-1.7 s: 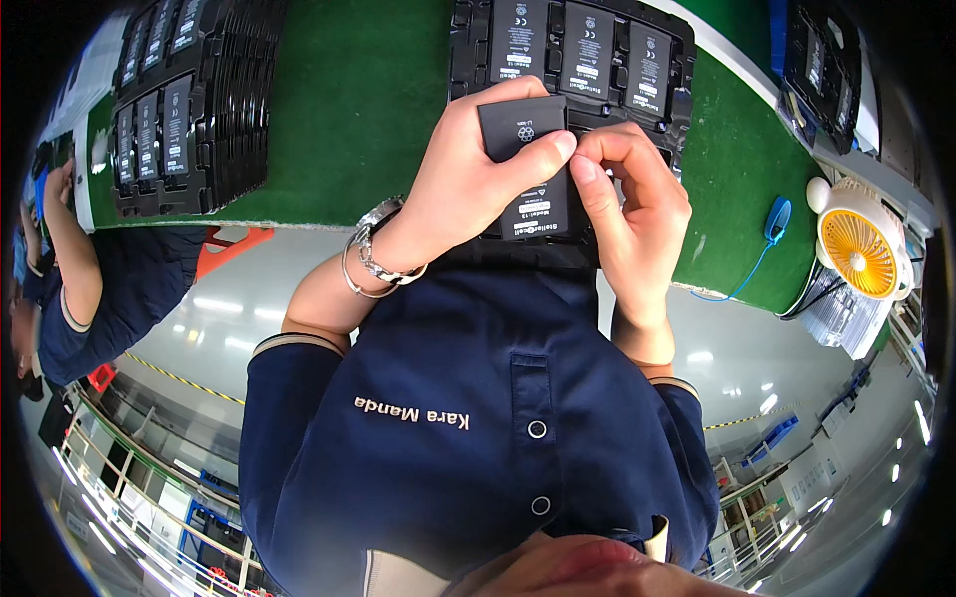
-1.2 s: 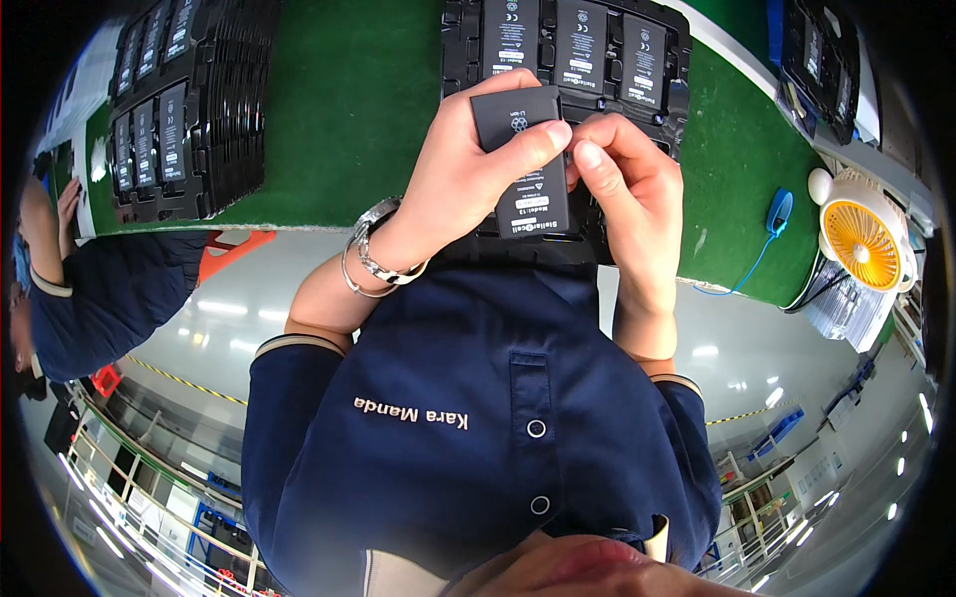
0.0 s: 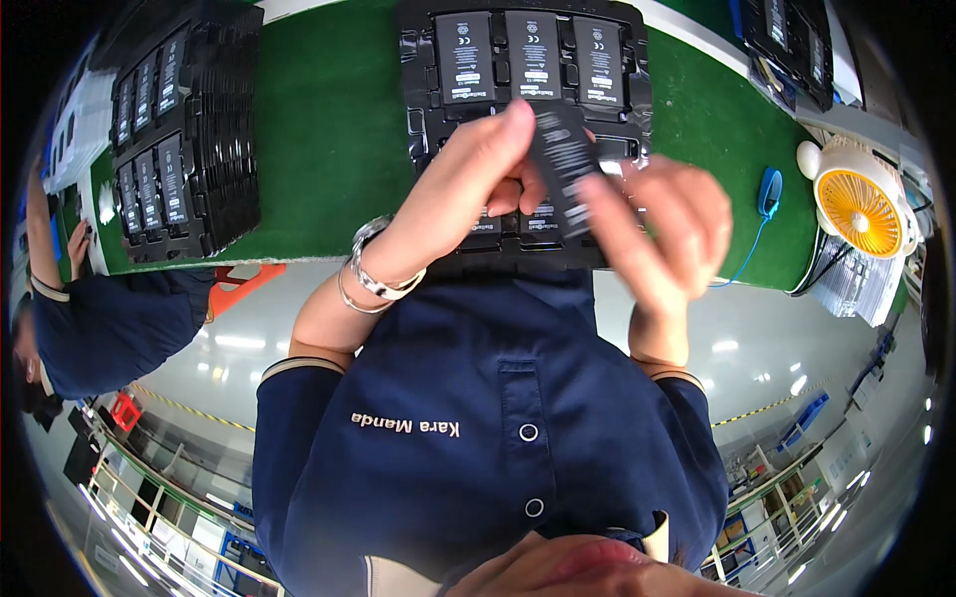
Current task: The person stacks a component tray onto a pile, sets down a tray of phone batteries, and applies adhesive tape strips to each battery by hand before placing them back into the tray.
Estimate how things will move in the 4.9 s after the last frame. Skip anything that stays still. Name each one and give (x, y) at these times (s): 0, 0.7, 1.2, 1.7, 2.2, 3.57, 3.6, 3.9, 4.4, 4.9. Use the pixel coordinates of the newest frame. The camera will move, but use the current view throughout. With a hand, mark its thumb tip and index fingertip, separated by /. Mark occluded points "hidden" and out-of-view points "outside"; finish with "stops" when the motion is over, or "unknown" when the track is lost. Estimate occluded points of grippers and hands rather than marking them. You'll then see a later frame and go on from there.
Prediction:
black plastic battery tray: (526, 131) (526, 131) (526, 131) (526, 131) (526, 131) (529, 130) (528, 128) (521, 107) (293, 81) (199, 126)
black phone battery: (565, 169) (493, 170) (503, 179) (504, 188) (505, 203) (177, 181) stops
left hand: (524, 109)/(566, 159) (513, 116)/(501, 131) (522, 139)/(500, 148) (518, 148)/(507, 157) (524, 148)/(523, 159) (450, 179)/(395, 99) (454, 183)/(394, 100) (408, 157)/(375, 91) (168, 200)/(153, 152) (117, 199)/(111, 177)
right hand: (595, 215)/(592, 185) (531, 188)/(532, 164) (543, 164)/(539, 169) (535, 173)/(535, 185) (539, 167)/(527, 186) (639, 165)/(642, 140) (637, 168)/(642, 142) (709, 182)/(720, 143) (715, 163)/(708, 131) (586, 106)/(574, 79)

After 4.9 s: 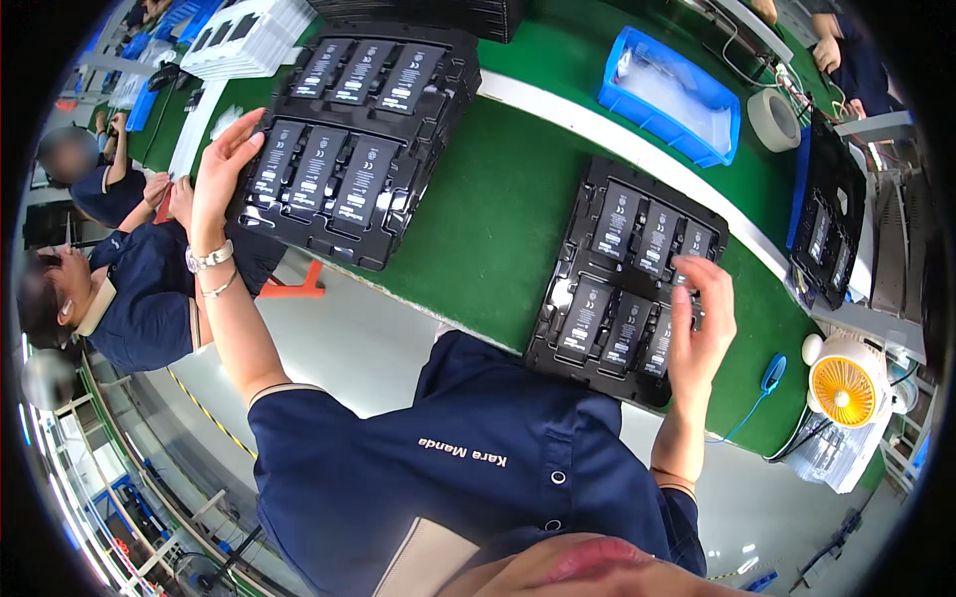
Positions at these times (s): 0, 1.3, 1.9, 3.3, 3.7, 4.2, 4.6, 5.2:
black phone battery: (615, 221) (597, 278) (606, 262) (591, 272) (593, 275) (599, 288) (599, 297) (602, 299)
left hand: (259, 136)/(261, 111) (588, 226)/(623, 255) (628, 254)/(616, 258) (618, 254)/(610, 257) (624, 260)/(616, 262) (630, 275)/(618, 272) (632, 286)/(617, 283) (633, 288)/(621, 285)
right hand: (681, 287)/(682, 268) (611, 319)/(599, 299) (627, 302)/(633, 275) (616, 307)/(626, 277) (618, 313)/(631, 283) (631, 293)/(632, 294) (631, 301)/(634, 296) (633, 297)/(625, 304)

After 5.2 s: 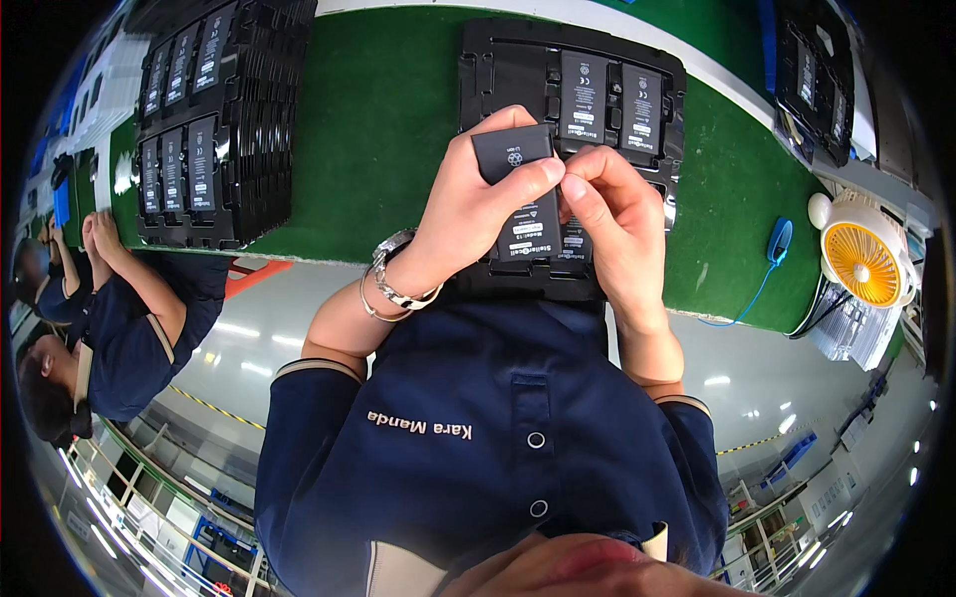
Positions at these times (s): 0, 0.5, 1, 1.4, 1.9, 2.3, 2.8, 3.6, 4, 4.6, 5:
black phone battery: (520, 194) (529, 211) (534, 206) (520, 89) (527, 83) stops
black phone battery: (583, 97) (583, 97) (583, 97) (580, 98) (544, 143) (528, 149) (528, 157) (540, 189) (541, 193) (540, 192) (548, 207)
left hand: (557, 169)/(542, 169) (557, 148)/(558, 170) (561, 145)/(562, 172) (522, 64)/(515, 45) (538, 85)/(567, 104) (554, 113)/(554, 111) (560, 124)/(555, 125) (574, 158)/(559, 162) (577, 164)/(560, 166) (581, 161)/(568, 166) (585, 150)/(581, 178)
right hand: (564, 181)/(559, 191) (560, 185)/(559, 209) (571, 180)/(566, 200) (590, 124)/(592, 86) (577, 209)/(563, 174) (578, 181)/(579, 143) (573, 189)/(580, 162) (579, 183)/(587, 178) (581, 187)/(595, 181) (586, 180)/(580, 188) (592, 178)/(578, 197)

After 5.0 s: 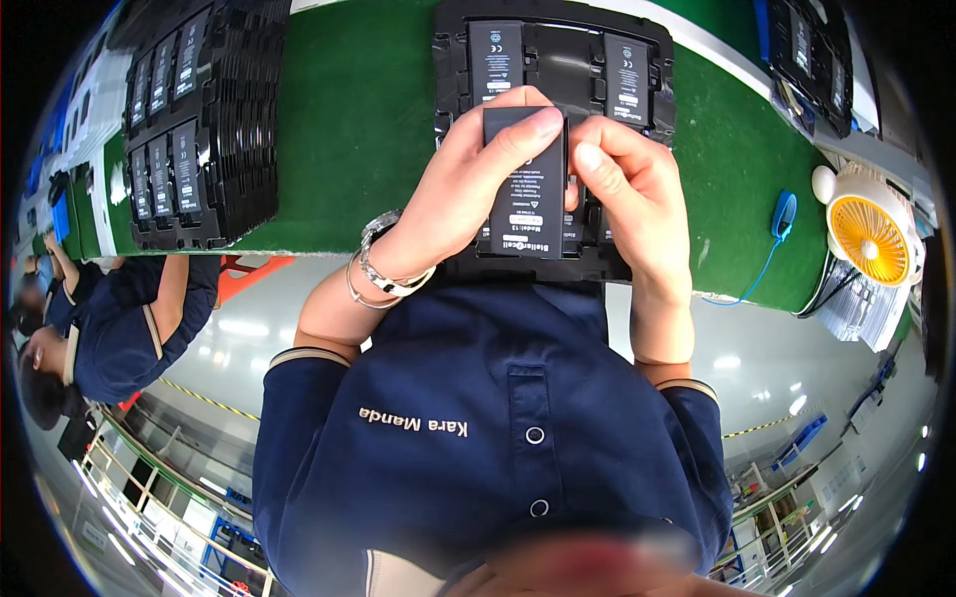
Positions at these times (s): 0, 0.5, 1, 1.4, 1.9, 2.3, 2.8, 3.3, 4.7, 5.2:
black phone battery: (526, 182) (545, 140) (565, 67) stops
black phone battery: (627, 81) (627, 81) (696, 71) (542, 116) (522, 127) (523, 141) (543, 165) (539, 162) (548, 184) (651, 77)
left hand: (562, 119)/(561, 150) (571, 92)/(572, 106) (604, 50)/(588, 32) (554, 71)/(564, 76) (559, 91)/(552, 97) (567, 109)/(551, 116) (581, 139)/(557, 137) (579, 133)/(562, 131) (564, 116)/(569, 128) (479, 100)/(496, 68)
right hand: (573, 149)/(561, 171) (616, 111)/(623, 97) (705, 96)/(712, 84) (597, 166)/(606, 123) (563, 166)/(575, 128) (572, 174)/(579, 141) (585, 156)/(592, 153) (583, 154)/(579, 154) (596, 136)/(579, 112) (664, 48)/(654, 25)

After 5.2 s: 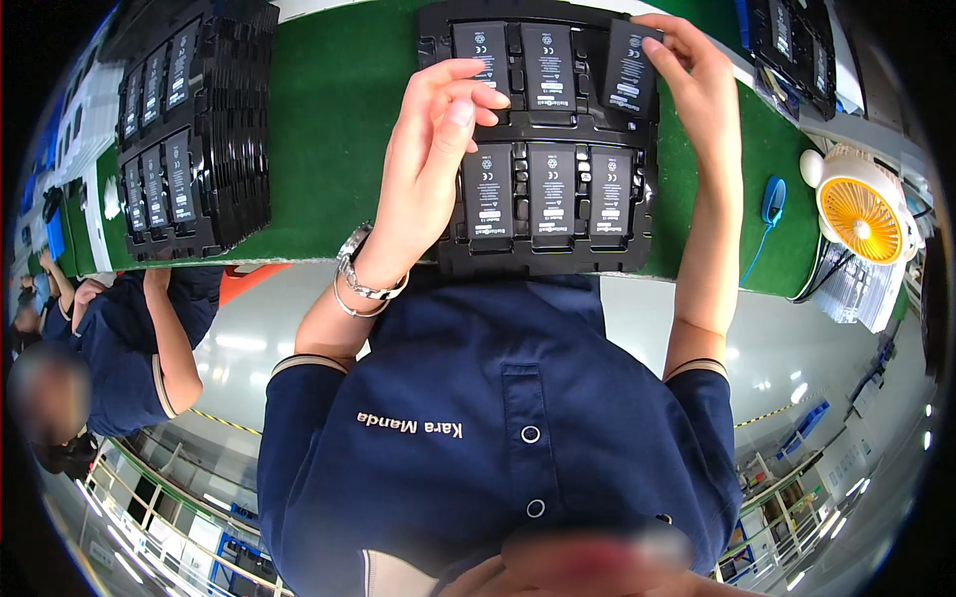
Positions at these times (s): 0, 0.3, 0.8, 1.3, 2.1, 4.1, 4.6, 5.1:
black phone battery: (630, 69) (609, 73) stops
black phone battery: (488, 191) (488, 191) (488, 191) (473, 167) (474, 164) (504, 209) (489, 195) hidden
black phone battery: (551, 191) (551, 191) (551, 191) (551, 191) (551, 191) (551, 191) (556, 181) (474, 159)
left hand: (462, 100)/(478, 69) (412, 104)/(431, 74) (411, 106)/(453, 110) (433, 97)/(495, 121) (507, 122)/(504, 134) (517, 152)/(512, 154) (487, 143)/(483, 121) (491, 110)/(499, 126)
right hand: (642, 40)/(631, 18) (638, 79)/(642, 52) (503, 234)/(486, 177) (511, 216)/(498, 193) (519, 190)/(523, 150) (540, 183)/(540, 185) (586, 213)/(582, 183) (554, 191)/(550, 142)

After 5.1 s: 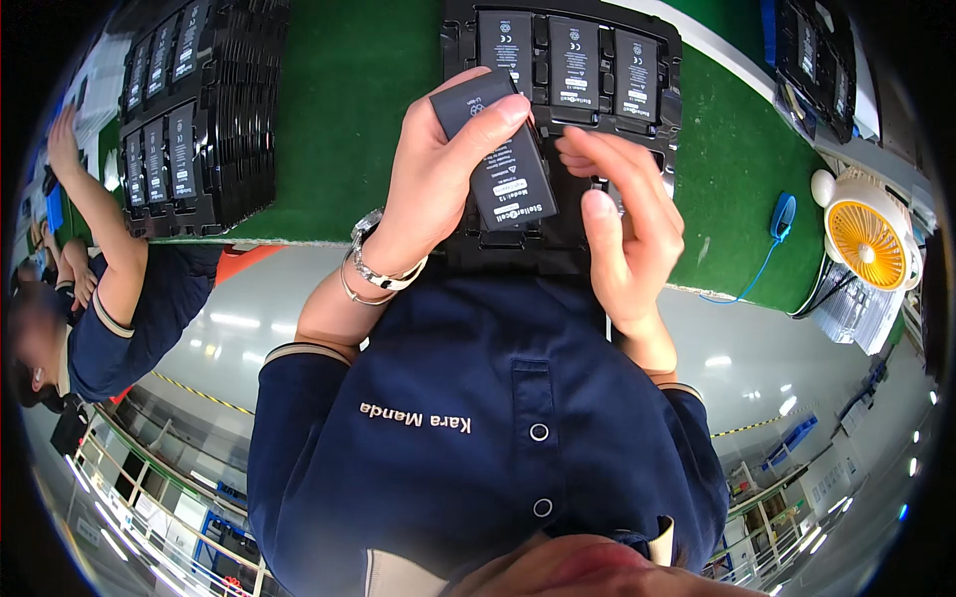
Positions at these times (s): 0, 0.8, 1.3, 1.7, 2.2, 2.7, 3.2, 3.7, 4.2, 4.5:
black phone battery: (496, 149) (501, 162) (507, 173) (518, 193) (541, 196) (574, 205) hidden hidden hidden hidden
black phone battery: hidden hidden hidden hidden (624, 211) (660, 172) (513, 158) (513, 169) (523, 180) (523, 184)
left hand: (519, 101)/(524, 118) (535, 128)/(520, 134) (545, 147)/(528, 149) (546, 127)/(550, 146) (556, 144)/(565, 154) (587, 155)/(575, 132) (544, 114)/(540, 110) (559, 127)/(542, 136) (555, 150)/(547, 154) (557, 153)/(546, 155)
right hand: (576, 190)/(577, 140) (560, 166)/(554, 156) (555, 160)/(550, 171) (555, 161)/(547, 183) (609, 193)/(623, 159) (673, 200)/(680, 176) (563, 195)/(571, 147) (564, 191)/(571, 166) (569, 169)/(567, 182) (574, 166)/(567, 181)

